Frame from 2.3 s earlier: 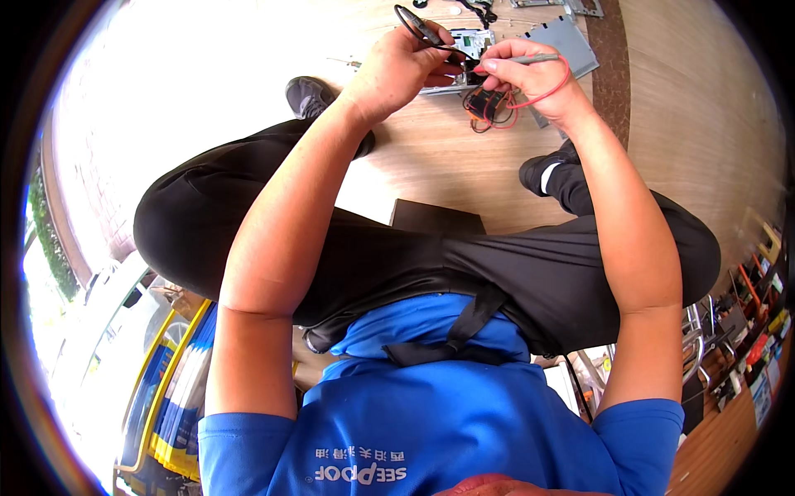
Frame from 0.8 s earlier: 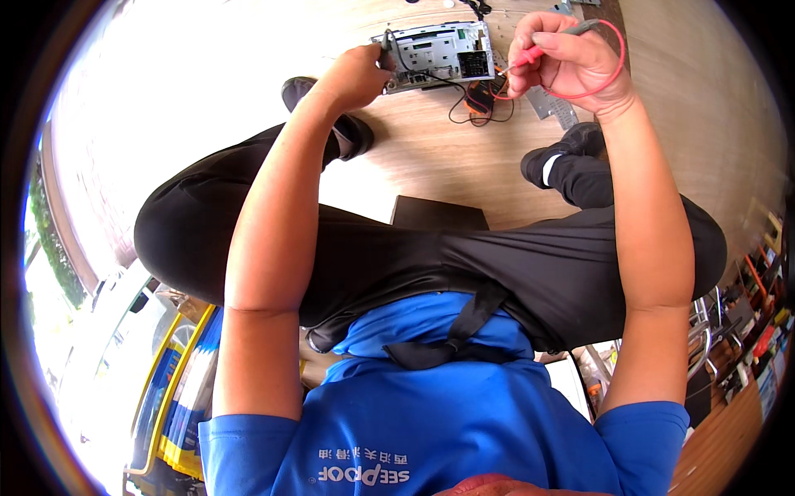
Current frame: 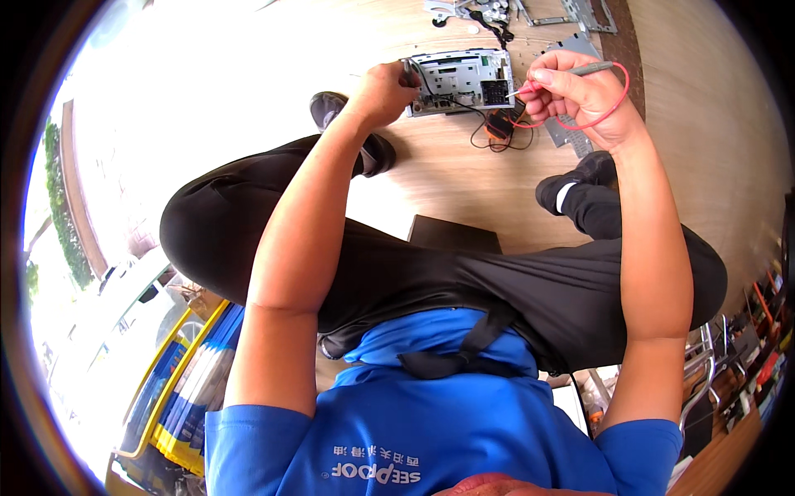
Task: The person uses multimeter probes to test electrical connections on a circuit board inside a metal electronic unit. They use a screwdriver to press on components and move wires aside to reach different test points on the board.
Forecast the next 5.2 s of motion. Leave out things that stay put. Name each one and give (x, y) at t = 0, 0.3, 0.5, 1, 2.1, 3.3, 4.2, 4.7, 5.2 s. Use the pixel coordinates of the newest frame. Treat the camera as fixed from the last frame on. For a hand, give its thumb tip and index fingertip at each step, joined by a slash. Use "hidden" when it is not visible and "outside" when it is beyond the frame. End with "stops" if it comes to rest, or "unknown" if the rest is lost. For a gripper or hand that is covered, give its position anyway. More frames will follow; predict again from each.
black multimeter probe: (407, 73) (406, 70) (414, 78) (416, 90) (424, 101) (427, 79) (431, 81) (409, 56) (400, 64)
red and grey multimeter probe: (565, 77) (558, 67) (561, 67) (555, 70) (541, 97) (530, 127) (527, 127) (520, 74) (515, 68)
left hand: (415, 90)/(409, 85) (409, 88)/(409, 83) (421, 95)/(424, 90) (425, 104)/(428, 98) (427, 114)/(435, 108) (440, 102)/(437, 100) (444, 102)/(444, 103) (421, 46)/(416, 47) (399, 40)/(399, 35)
right hand: (540, 71)/(526, 78) (528, 60)/(522, 64) (531, 59)/(524, 64) (526, 62)/(521, 70) (525, 91)/(527, 89) (508, 126)/(523, 138) (508, 126)/(519, 136) (502, 76)/(514, 90) (498, 74)/(512, 84)

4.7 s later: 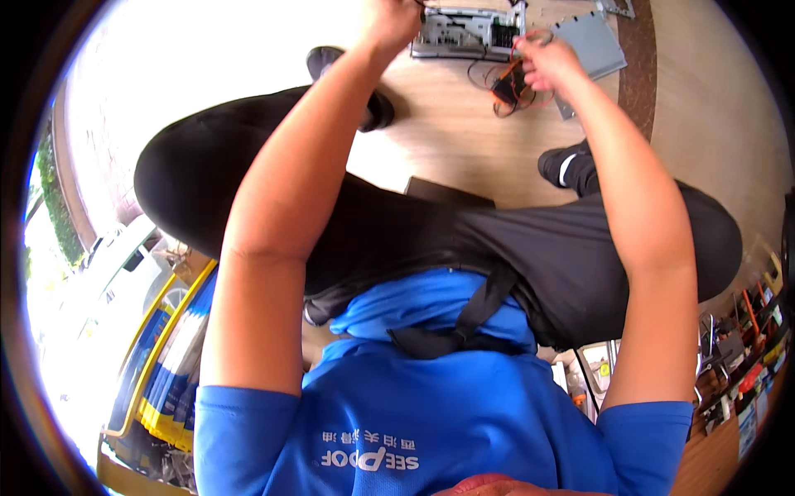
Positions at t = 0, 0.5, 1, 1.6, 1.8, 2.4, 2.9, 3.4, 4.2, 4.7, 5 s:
open metal car stereo chassis: (468, 31) (467, 36) (467, 45) (457, 52) (459, 44) (458, 47) (465, 49) (462, 47) (464, 46) (466, 32) (464, 32)
black multimeter probe: (419, 7) (408, 15) (398, 22) (411, 23) (408, 19) (421, 28) (408, 12) (420, 27) (426, 49) (429, 62) (412, 40)
red and grey multimeter probe: (533, 40) (528, 34) (523, 77) (523, 86) (523, 75) (525, 78) (530, 81) (525, 82) (527, 79) (528, 60) (525, 60)
left hand: outside outside (423, 29)/(416, 35) (430, 35)/(425, 37) (425, 30)/(422, 34) (435, 40)/(431, 42) (420, 18)/(410, 19) (439, 35)/(431, 32) (439, 54)/(438, 40) (434, 60)/(432, 51) (425, 44)/(423, 36)
right hand: (513, 39)/(524, 55) (509, 37)/(522, 50) (505, 82)/(515, 86) (503, 88)/(518, 94) (504, 76)/(516, 82) (505, 78)/(519, 84) (511, 79)/(522, 86) (505, 86)/(517, 87) (509, 83)/(519, 86) (508, 64)/(514, 68) (507, 64)/(512, 67)

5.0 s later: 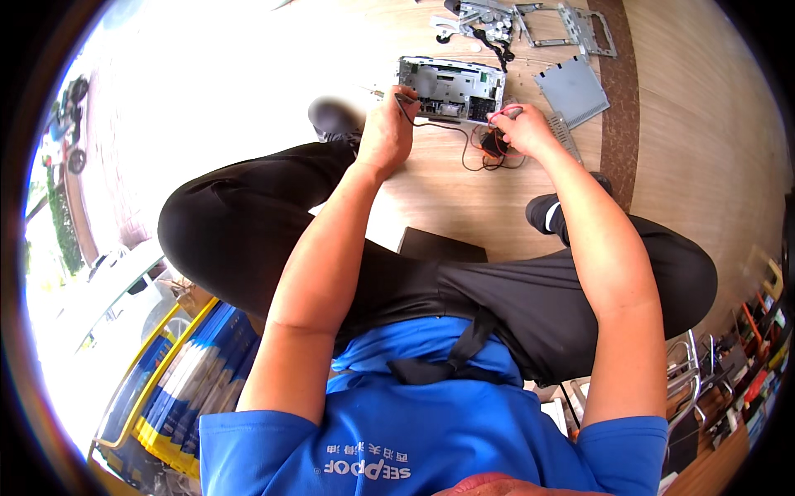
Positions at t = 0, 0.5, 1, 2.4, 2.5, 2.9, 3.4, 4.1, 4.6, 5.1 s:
black multimeter probe: (404, 100) (408, 104) (405, 100) (411, 98) (410, 96) (406, 98) (405, 98) (403, 99) (404, 110) (405, 131)
red and grey multimeter probe: (507, 113) (505, 113) (508, 113) (516, 118) (516, 118) (515, 117) (514, 115) (514, 113) (506, 120) (513, 138)
left hand: (416, 105)/(413, 97) (416, 107)/(417, 100) (417, 104)/(418, 98) (422, 103)/(423, 97) (423, 102)/(422, 98) (418, 102)/(419, 97) (417, 104)/(419, 98) (415, 102)/(419, 98) (413, 115)/(417, 111) (418, 131)/(420, 129)

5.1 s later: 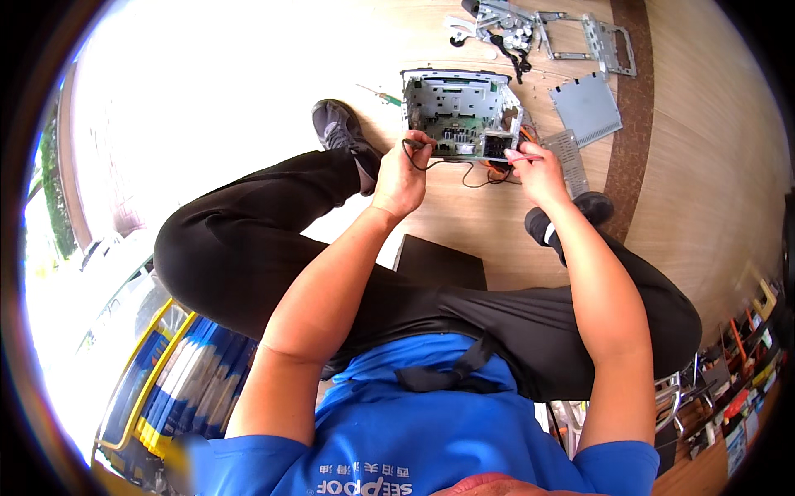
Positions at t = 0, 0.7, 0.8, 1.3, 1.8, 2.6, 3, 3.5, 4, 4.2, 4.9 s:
black multimeter probe: (414, 145) (413, 144) (414, 144) (415, 141) (417, 133) (417, 116) (419, 113) (423, 99) (430, 96) stops
red and grey multimeter probe: (524, 157) (530, 165) (531, 166) (530, 166) (532, 162) (563, 153) (543, 149) (546, 137) stops
left hand: (427, 147)/(429, 144) (429, 147)/(426, 146) (429, 148)/(427, 147) (431, 147)/(427, 147) (431, 141)/(428, 139) (433, 130)/(429, 130) (431, 126)/(427, 125) (432, 114)/(429, 116) (438, 114)/(431, 115) stops
right hand: (505, 153)/(513, 162) (509, 164)/(509, 164) (508, 165)/(509, 165) (509, 165)/(511, 166) (509, 160)/(512, 161) (535, 145)/(530, 138) (516, 152)/(514, 144) (519, 134)/(518, 125) (518, 133)/(520, 121) (519, 133)/(521, 120) (522, 138)/(522, 129)

